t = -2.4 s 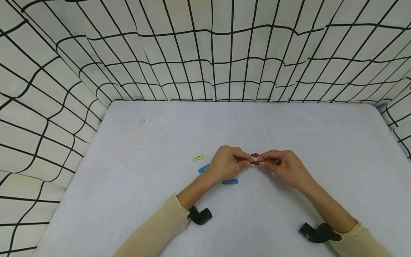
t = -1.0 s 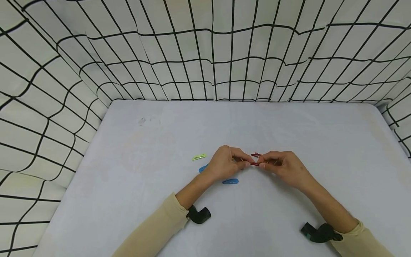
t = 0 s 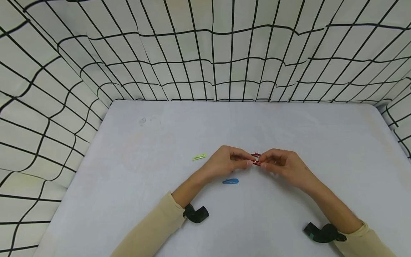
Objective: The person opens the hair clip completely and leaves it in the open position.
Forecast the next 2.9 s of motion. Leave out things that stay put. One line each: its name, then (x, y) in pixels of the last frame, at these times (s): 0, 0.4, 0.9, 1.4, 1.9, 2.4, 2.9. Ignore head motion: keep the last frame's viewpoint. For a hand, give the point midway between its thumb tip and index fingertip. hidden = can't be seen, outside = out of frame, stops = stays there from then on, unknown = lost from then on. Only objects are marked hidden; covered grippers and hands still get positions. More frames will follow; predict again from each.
right hand: (252, 164) (251, 165) (253, 163) (254, 163) (255, 165) (255, 169) (253, 173)

